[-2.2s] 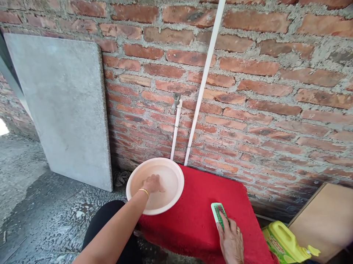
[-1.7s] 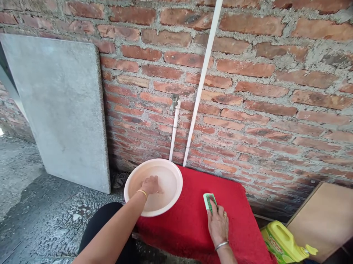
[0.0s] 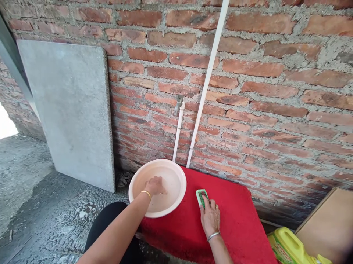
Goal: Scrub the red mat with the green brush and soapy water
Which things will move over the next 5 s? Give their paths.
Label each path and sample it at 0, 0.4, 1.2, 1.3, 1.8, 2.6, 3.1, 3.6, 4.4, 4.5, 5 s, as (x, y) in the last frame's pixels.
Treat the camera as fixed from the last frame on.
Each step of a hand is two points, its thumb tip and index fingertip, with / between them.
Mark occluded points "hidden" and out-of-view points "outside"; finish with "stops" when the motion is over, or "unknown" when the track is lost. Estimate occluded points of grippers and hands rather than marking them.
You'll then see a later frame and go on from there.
green scrub brush: (203, 200) (198, 214) (196, 207) (199, 203) (198, 216) (204, 214) (210, 215) (208, 217) (205, 220) (199, 218) (207, 219)
right hand: (204, 205)/(202, 196) (199, 220)/(197, 209) (197, 215)/(194, 204) (201, 209)/(199, 200) (198, 224)/(196, 212) (203, 221)/(202, 210) (210, 222)/(208, 212) (209, 225)/(207, 214) (205, 228)/(204, 217) (200, 226)/(198, 215) (207, 226)/(206, 216)

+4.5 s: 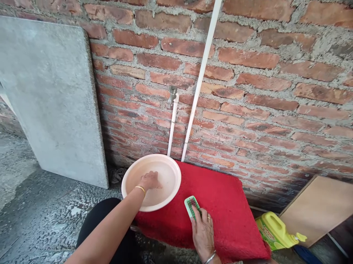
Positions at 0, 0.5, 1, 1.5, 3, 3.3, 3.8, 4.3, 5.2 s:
green scrub brush: (193, 208) (202, 209) (194, 199) (182, 199) (180, 201) (190, 188) (191, 202) (188, 188) (199, 194)
right hand: (194, 216)/(192, 206) (201, 216)/(200, 206) (195, 206)/(193, 197) (185, 206)/(181, 197) (182, 207)/(178, 199) (192, 193)/(190, 186) (193, 208)/(191, 200) (190, 193)/(187, 186) (200, 200)/(199, 192)

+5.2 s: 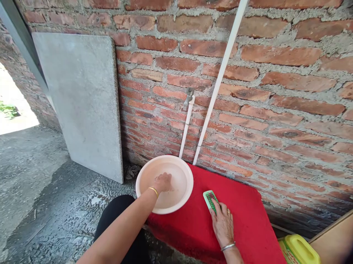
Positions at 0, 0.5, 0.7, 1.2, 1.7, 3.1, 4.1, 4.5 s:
green scrub brush: (211, 202) (210, 193) (213, 201) (219, 194) (212, 206) (226, 204) (189, 205) (193, 206)
right hand: (213, 208)/(211, 200) (211, 197)/(210, 190) (214, 208)/(213, 199) (221, 198)/(220, 192) (214, 212)/(212, 203) (226, 209)/(226, 201) (189, 213)/(187, 203) (193, 215)/(190, 204)

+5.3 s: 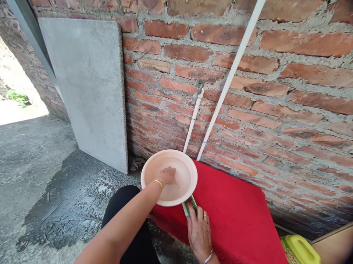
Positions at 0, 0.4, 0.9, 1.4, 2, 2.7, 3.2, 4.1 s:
green scrub brush: (190, 207) (199, 198) (203, 206) (203, 206) (219, 208) stops
left hand: (177, 185)/(175, 174) (176, 185)/(174, 174) (177, 185)/(175, 175) (176, 185)/(175, 174) (176, 181)/(175, 174) (176, 177)/(175, 173) (175, 171)/(174, 171) (156, 167)/(157, 166)
right hand: (191, 215)/(188, 204) (199, 206)/(197, 195) (205, 215)/(204, 205) (203, 216)/(201, 205) (219, 216)/(220, 207) stops

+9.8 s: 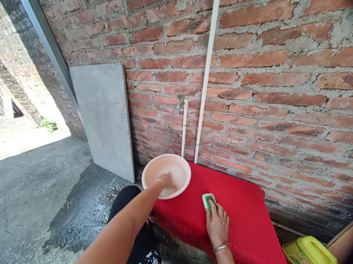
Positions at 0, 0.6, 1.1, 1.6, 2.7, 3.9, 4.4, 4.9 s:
green scrub brush: (210, 204) (209, 201) (230, 206) (235, 205) (218, 198) (230, 202) (222, 200) (218, 200)
right hand: (211, 209)/(211, 201) (210, 206)/(210, 199) (227, 208)/(229, 203) (232, 207)/(236, 202) (219, 204)/(219, 197) (231, 206)/(233, 201) (223, 206)/(224, 200) (219, 207)/(219, 201)

